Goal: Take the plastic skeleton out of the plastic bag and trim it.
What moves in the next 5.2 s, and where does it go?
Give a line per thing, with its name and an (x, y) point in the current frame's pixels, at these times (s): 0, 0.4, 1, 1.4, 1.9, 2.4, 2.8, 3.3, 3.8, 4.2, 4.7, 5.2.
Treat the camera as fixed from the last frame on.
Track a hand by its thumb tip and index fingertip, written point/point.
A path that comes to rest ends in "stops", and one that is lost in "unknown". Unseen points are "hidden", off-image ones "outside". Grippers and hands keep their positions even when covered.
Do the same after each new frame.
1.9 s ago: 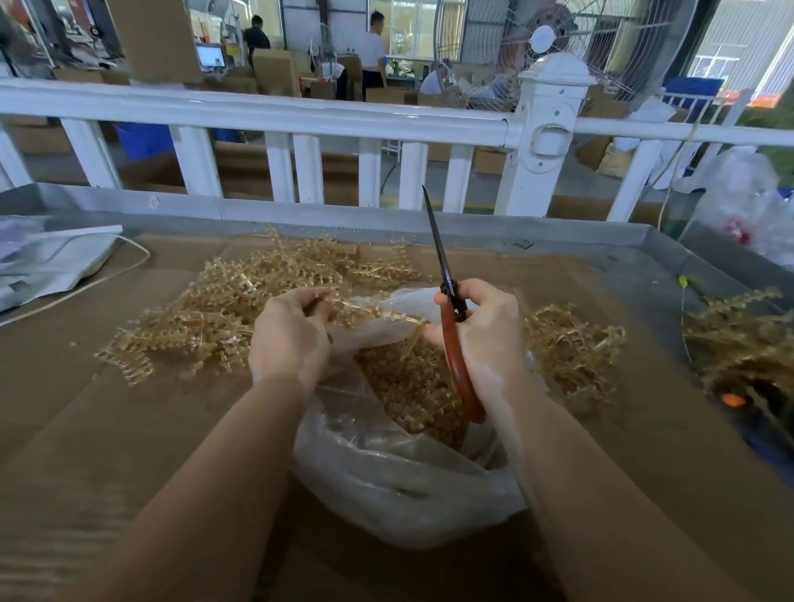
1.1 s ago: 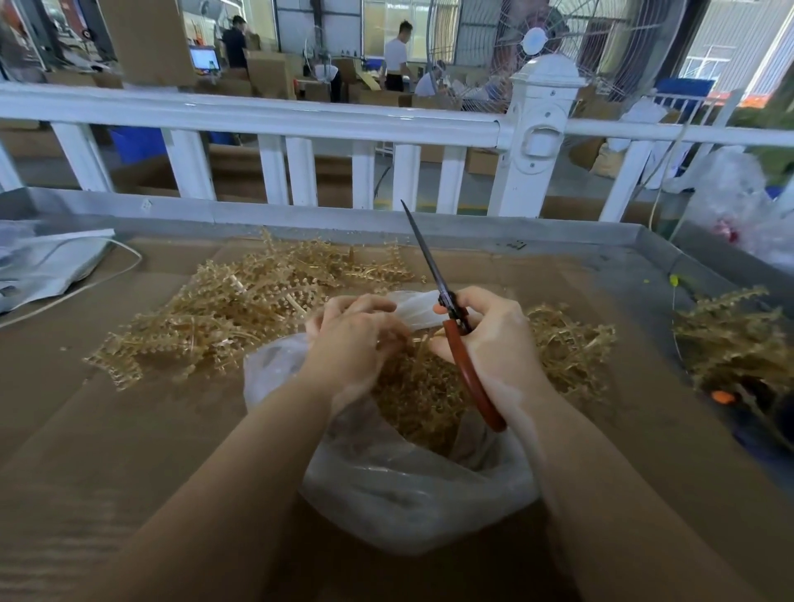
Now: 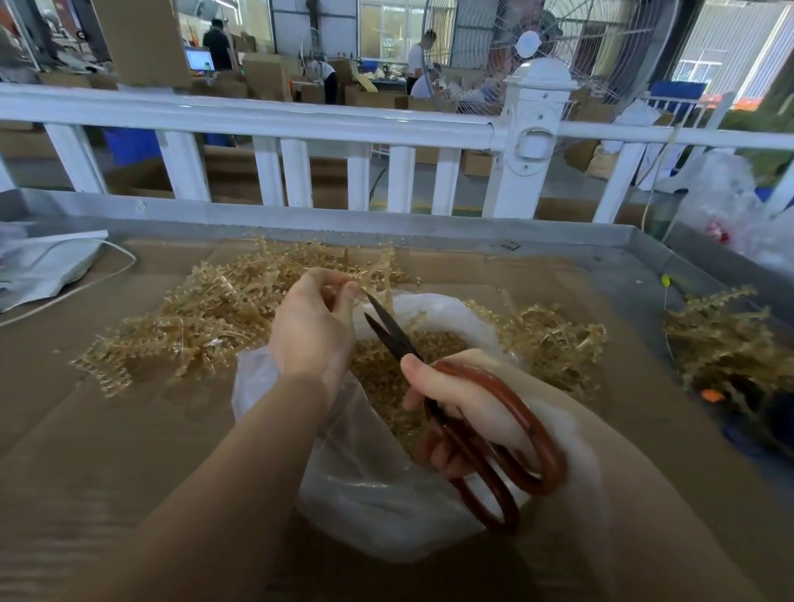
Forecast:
red-handled scissors: (437, 391) (430, 379) (419, 366) (423, 370) (423, 358) (424, 364) (419, 355) (422, 358) (429, 368) (449, 340) (480, 346) (484, 341)
golden plastic branch skeleton: (377, 283) (390, 285) (419, 299) (421, 305) (418, 302) (410, 307) (424, 303) (421, 301) (417, 309) (325, 299) hidden hidden
left hand: (350, 275)/(348, 280) (355, 303)/(359, 302) (360, 312)/(371, 309) (366, 313)/(374, 311) (367, 318)/(380, 319) (366, 316)/(377, 318) (380, 309)/(384, 320) (380, 320)/(380, 337) (374, 325)/(375, 346) (309, 266)/(306, 274) (307, 297)/(315, 256) (416, 349)/(407, 349)
right hand: (394, 353)/(400, 405) (398, 319)/(386, 379) (384, 314)/(386, 374) (386, 324)/(394, 380) (378, 356)/(390, 371) (382, 359)/(391, 380) (379, 330)/(385, 373) (382, 363)/(393, 368) (385, 365)/(389, 375) (408, 313)/(409, 346) (442, 339)/(448, 346) (447, 339)/(454, 345)

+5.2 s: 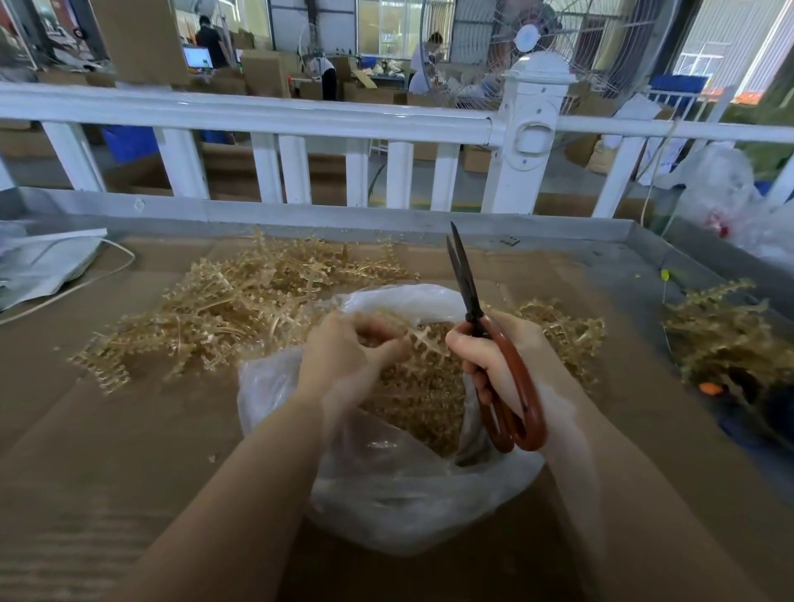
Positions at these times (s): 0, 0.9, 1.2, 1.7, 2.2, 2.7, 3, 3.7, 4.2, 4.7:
red-handled scissors: (481, 335) (490, 306) (492, 298) (471, 306) (443, 337) (452, 323) (466, 347) (450, 377) (451, 381) (452, 384)
golden plastic branch skeleton: (419, 338) (427, 323) (427, 313) (387, 319) (364, 328) (376, 313) (362, 311) (351, 303) (350, 312) (351, 313)
left hand: (414, 343)/(405, 344) (430, 335)/(408, 303) (424, 333)/(433, 364) (429, 340)/(426, 332) (393, 344)/(396, 340) (425, 346)/(408, 334) (402, 331)/(389, 328) (389, 314)/(372, 315) (395, 328)/(378, 317) (399, 330)/(378, 323)
right hand: (444, 334)/(451, 339) (444, 327)/(459, 294) (444, 312)/(460, 281) (427, 324)/(440, 292) (424, 348)/(419, 330) (425, 320)/(426, 307) (425, 342)/(446, 347) (422, 371)/(443, 360) (421, 378)/(444, 373) (416, 381)/(446, 384)

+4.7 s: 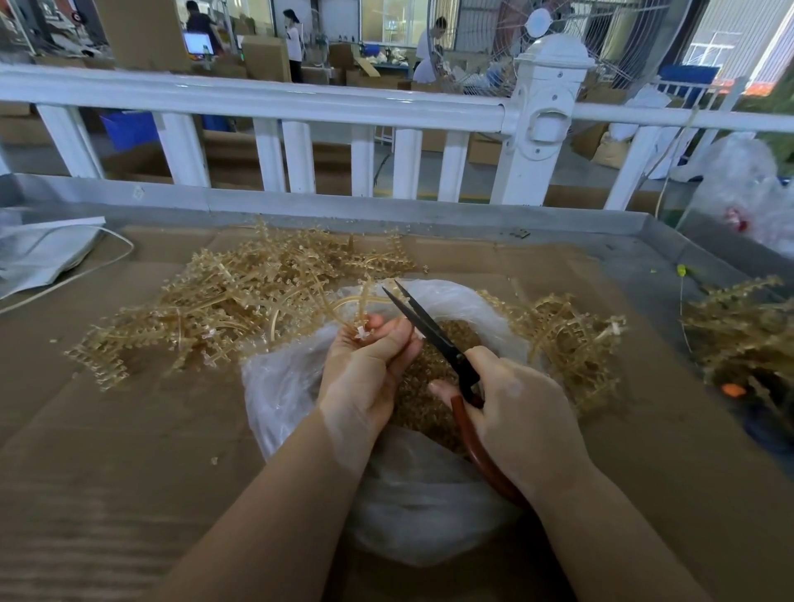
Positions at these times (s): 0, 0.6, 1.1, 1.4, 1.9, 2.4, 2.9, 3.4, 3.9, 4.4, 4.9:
golden plastic branch skeleton: (360, 308) (356, 309) (357, 309) (363, 311) (361, 312) (362, 313) (362, 312) (358, 313) (367, 310) (374, 310) (379, 311)
left hand: (410, 326)/(388, 318) (402, 320)/(390, 313) (409, 332)/(399, 318) (418, 334)/(409, 319) (409, 322)/(410, 316) (407, 327)/(406, 318) (409, 329)/(408, 319) (398, 322)/(400, 313) (410, 327)/(418, 317) (421, 334)/(426, 324) (425, 337)/(426, 325)

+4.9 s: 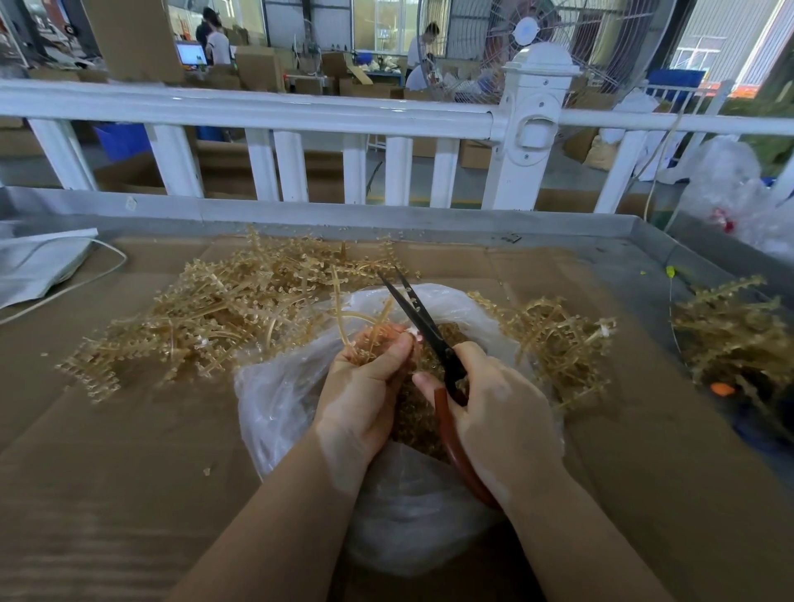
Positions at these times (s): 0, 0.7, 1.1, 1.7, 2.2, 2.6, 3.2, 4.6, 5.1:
red-handled scissors: (452, 376) (452, 378) (454, 377) (481, 339) (493, 321) (493, 325) (504, 326) (519, 314) (467, 375)
golden plastic branch skeleton: (370, 318) (371, 318) (371, 317) (381, 314) (425, 332) (426, 331) (424, 326) (432, 322) (386, 297)
left hand: (415, 343)/(417, 331) (417, 347)/(415, 337) (416, 343)/(415, 334) (420, 332)/(419, 318) (406, 342)/(423, 312) (421, 328)/(419, 320) (427, 330)/(417, 331) (410, 360)/(408, 328) (382, 339)/(368, 306)
right hand: (417, 373)/(441, 377) (418, 371)/(446, 382) (417, 371)/(450, 385) (453, 348)/(453, 329) (441, 321)/(458, 311) (443, 345)/(458, 317) (455, 341)/(467, 308) (477, 333)/(487, 300) (425, 366)/(446, 377)

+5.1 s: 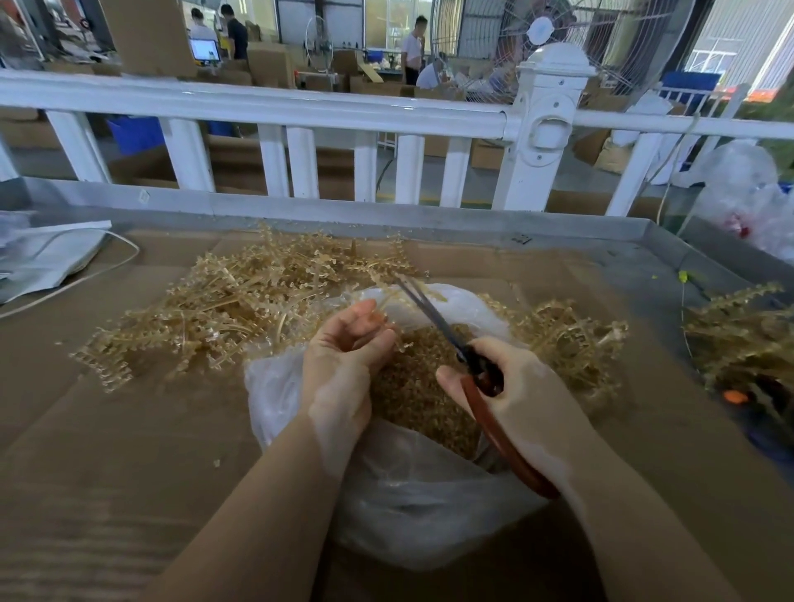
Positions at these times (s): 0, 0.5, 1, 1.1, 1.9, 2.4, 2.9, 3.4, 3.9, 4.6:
red-handled scissors: (478, 375) (464, 391) (456, 385) (457, 387) (459, 394) (465, 398) (469, 396) (465, 392) (462, 395) (464, 398)
golden plastic branch skeleton: (397, 295) (389, 289) (399, 295) (399, 295) (396, 292) (398, 292) (411, 301) stops
left hand: (392, 337)/(380, 303) (380, 327)/(365, 292) (395, 339)/(381, 302) (395, 340)/(381, 302) (391, 338)/(372, 299) (392, 340)/(373, 301) (406, 352)/(386, 302) (404, 356)/(388, 300) (398, 353)/(382, 302) (400, 358)/(385, 307)
right hand: (436, 365)/(457, 376) (424, 390)/(446, 393) (415, 381)/(454, 399) (415, 383)/(451, 400) (418, 392)/(446, 396) (421, 395)/(451, 405) (425, 394)/(462, 403) (421, 393)/(453, 391) (421, 397)/(445, 388) (420, 395)/(454, 406)

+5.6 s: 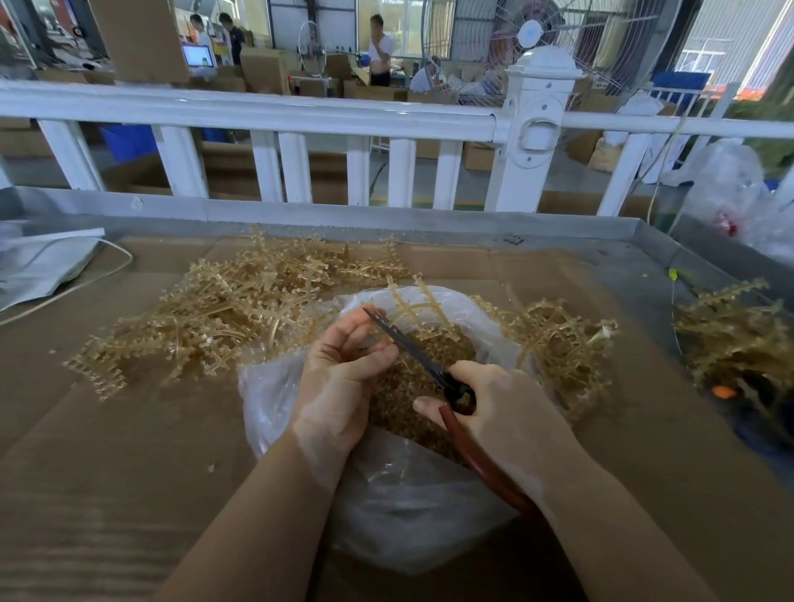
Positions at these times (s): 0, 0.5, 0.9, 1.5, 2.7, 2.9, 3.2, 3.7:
red-handled scissors: (454, 396) (461, 397) (499, 413) (467, 406) (455, 402) stops
golden plastic branch skeleton: (409, 308) (405, 308) (401, 324) (382, 315) (385, 311) stops
left hand: (395, 359)/(381, 312) (383, 352)/(363, 316) (388, 343)/(365, 320) (388, 340)/(356, 314) (389, 347)/(367, 320) (387, 343)/(369, 318) (393, 353)/(368, 310) (394, 352)/(369, 315)
right hand: (410, 394)/(446, 405) (414, 404)/(447, 403) (448, 417)/(487, 422) (423, 399)/(456, 416) (406, 397)/(449, 415) (407, 401)/(450, 410) (407, 403)/(445, 409) (404, 401)/(450, 417)

